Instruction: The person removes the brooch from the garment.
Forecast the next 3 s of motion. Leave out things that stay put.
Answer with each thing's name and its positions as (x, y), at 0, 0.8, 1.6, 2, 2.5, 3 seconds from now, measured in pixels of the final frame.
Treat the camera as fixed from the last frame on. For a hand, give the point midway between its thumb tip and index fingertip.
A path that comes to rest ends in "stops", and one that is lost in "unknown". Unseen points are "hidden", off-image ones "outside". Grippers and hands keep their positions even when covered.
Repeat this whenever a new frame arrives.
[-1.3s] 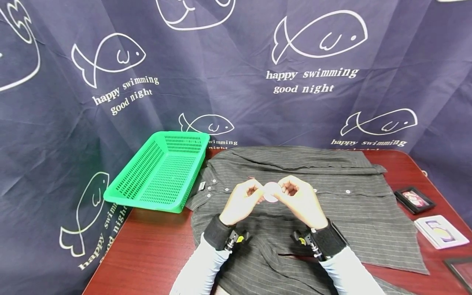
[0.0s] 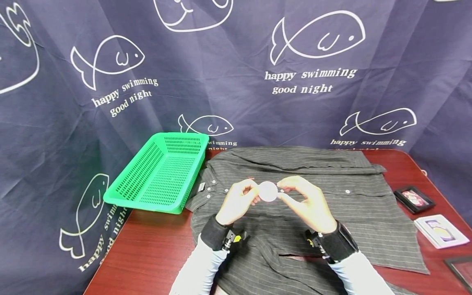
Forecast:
round red brooch with white back: (268, 192) (265, 192) (267, 192) (279, 188) (308, 185) (338, 192)
left hand: (265, 193) (264, 192) (265, 194) (264, 194) (262, 196) (261, 203)
right hand: (284, 193) (277, 196) (280, 197) (293, 192) (322, 192) (353, 201)

